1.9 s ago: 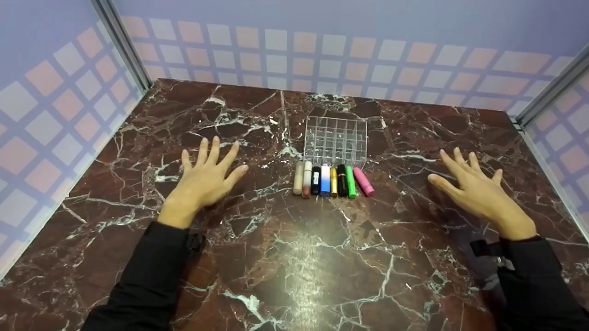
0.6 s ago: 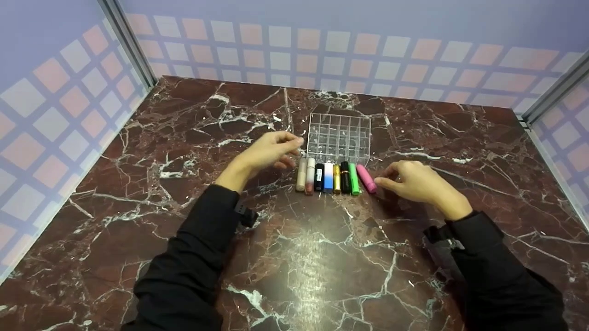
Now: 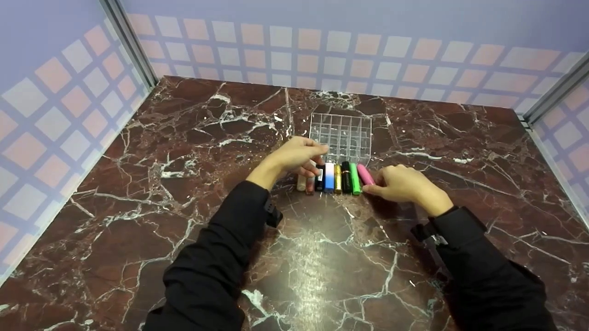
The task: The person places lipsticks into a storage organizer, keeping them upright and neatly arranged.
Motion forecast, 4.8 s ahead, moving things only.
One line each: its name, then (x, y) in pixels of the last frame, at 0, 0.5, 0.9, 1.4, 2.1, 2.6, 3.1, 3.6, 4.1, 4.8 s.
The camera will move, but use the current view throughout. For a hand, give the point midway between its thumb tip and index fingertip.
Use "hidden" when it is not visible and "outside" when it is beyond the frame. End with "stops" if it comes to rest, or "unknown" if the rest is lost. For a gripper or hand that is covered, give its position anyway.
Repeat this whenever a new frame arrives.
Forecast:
pink lipstick: (366, 177) (367, 175) (368, 163) (360, 141) (356, 140) (355, 141) (357, 135) (366, 121) (364, 118) (369, 123)
left hand: (324, 148) (331, 148) (335, 144) (343, 131) (347, 129) (349, 130) (351, 122) (362, 108) (365, 109) (372, 115)
right hand: (369, 188) (371, 184) (370, 172) (362, 152) (357, 153) (356, 153) (359, 145) (366, 132) (364, 155) (368, 155)

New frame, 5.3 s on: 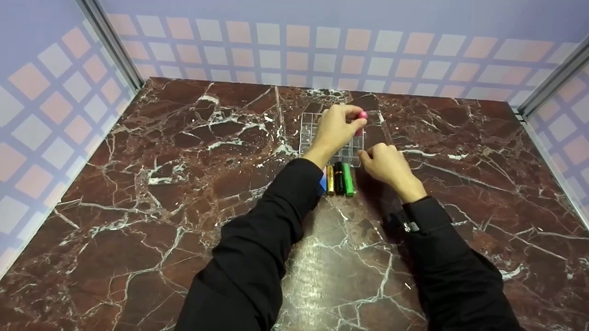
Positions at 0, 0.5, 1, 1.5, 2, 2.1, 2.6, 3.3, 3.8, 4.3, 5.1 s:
left hand: (362, 116) (363, 119) (360, 122) (359, 123) (360, 122) (360, 122) (358, 118) (322, 113) (299, 128) (290, 156) (289, 163)

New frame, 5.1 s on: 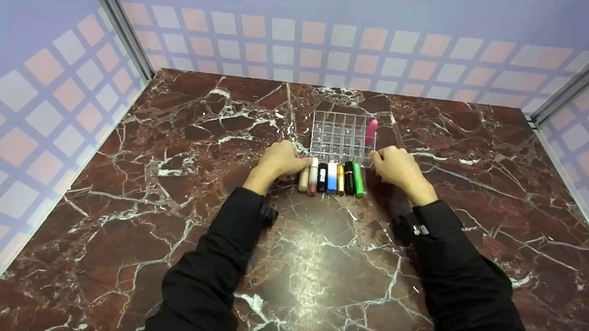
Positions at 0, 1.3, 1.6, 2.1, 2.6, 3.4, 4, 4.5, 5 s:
beige lipstick: (304, 177) (296, 178) (296, 178) (295, 177) (303, 161) (329, 132) (334, 130) (334, 136) (334, 138)
left hand: (299, 160) (296, 164) (296, 164) (296, 160) (302, 144) (319, 116) (324, 113) (325, 118) (325, 119)
right hand: (371, 158) (371, 158) (371, 157) (371, 158) (370, 153) (340, 140) (337, 142) (338, 145) (336, 150)

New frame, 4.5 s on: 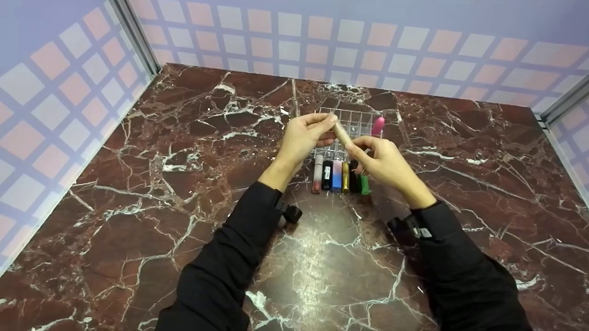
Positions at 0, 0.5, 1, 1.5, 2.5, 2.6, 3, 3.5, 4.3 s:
beige lipstick: (341, 133) (340, 135) (340, 135) (341, 136) (336, 113) (334, 111) (330, 110) (329, 110) (326, 115)
left hand: (331, 115) (332, 116) (332, 116) (333, 117) (332, 94) (333, 93) (332, 94) (332, 94) (328, 99)
right hand: (344, 143) (341, 148) (341, 149) (342, 150) (354, 152) (360, 153) (368, 151) stops

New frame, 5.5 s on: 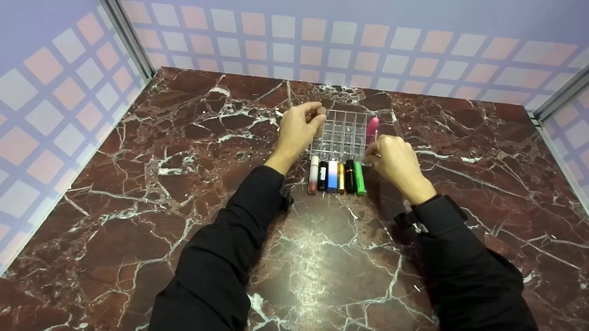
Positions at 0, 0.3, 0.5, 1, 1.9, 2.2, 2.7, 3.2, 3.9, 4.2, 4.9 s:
left hand: (321, 107) (320, 108) (320, 107) (319, 108) (314, 108) (311, 117) (306, 150) (311, 158) (307, 158) stops

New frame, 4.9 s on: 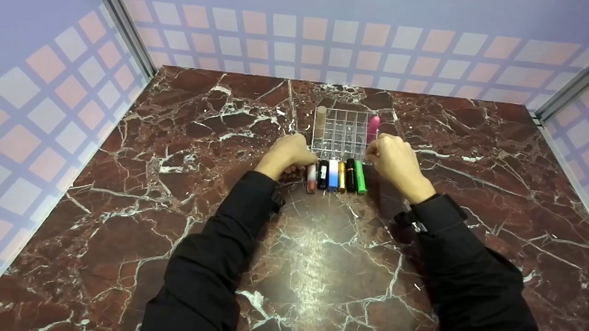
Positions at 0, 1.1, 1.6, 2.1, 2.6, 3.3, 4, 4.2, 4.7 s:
white and reddish-brown lipstick: (311, 175) (309, 176) (310, 176) (310, 176) (309, 174) (310, 173) (314, 163) (319, 155) (325, 129)
left hand: (304, 158) (306, 160) (306, 160) (306, 158) (305, 157) (305, 159) (307, 148) (309, 141) (313, 117)
right hand: (366, 152) (367, 151) (366, 152) (368, 151) (367, 152) (366, 153) (365, 151) (359, 144) (338, 134)

